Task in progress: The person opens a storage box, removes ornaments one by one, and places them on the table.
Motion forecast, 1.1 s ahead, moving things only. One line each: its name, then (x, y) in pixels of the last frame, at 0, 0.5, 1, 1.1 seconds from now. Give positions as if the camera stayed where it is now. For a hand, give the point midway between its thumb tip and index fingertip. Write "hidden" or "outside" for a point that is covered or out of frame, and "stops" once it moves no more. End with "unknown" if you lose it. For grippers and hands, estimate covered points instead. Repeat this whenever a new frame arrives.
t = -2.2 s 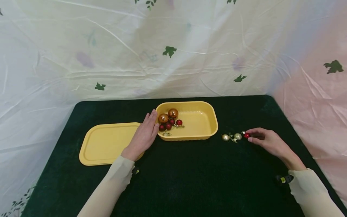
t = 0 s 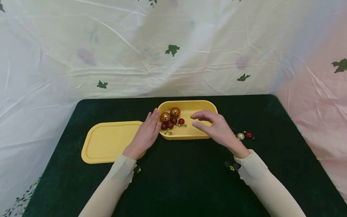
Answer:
right hand: (193, 120) (173, 124) (168, 127) (168, 128)

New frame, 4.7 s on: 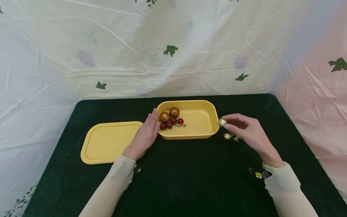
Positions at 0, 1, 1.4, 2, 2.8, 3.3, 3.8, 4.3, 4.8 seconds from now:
small gold ornament: (222, 122) (251, 128) (257, 128) (255, 131) stops
right hand: (225, 122) (254, 126) (259, 126) (257, 129) (255, 131) (262, 126) (245, 117) (216, 115) (195, 115)

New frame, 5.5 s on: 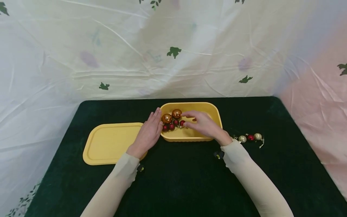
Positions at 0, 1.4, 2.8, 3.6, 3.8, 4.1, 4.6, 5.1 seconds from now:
small shiny red ornament: (182, 124) (183, 124) (194, 117) (209, 119) (214, 120) (220, 123) (229, 129) (233, 138)
right hand: (183, 120) (182, 123) (194, 117) (210, 119) (215, 120) (221, 123) (230, 129) (234, 138)

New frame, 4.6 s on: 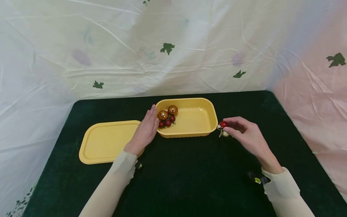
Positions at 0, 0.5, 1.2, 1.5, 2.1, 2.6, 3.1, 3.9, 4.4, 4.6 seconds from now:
small shiny red ornament: (223, 124) (228, 133) (229, 140) (229, 142) (228, 144) (229, 144) (228, 145) hidden hidden hidden
right hand: (225, 124) (229, 133) (229, 140) (229, 141) (229, 143) (229, 144) (233, 141) (213, 125) (188, 116) (182, 114)

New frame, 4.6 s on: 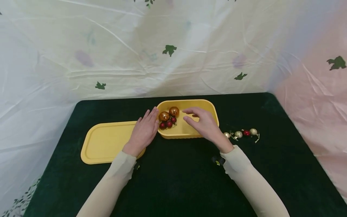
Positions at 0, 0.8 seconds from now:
right hand: (183, 115) (174, 120)

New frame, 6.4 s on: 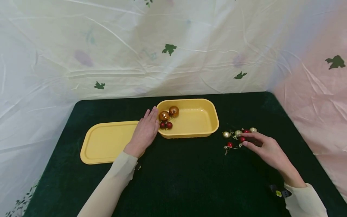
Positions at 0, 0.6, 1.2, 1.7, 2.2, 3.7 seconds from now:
right hand: (243, 138) (241, 142) (239, 143) (240, 143) (243, 134) (186, 118)

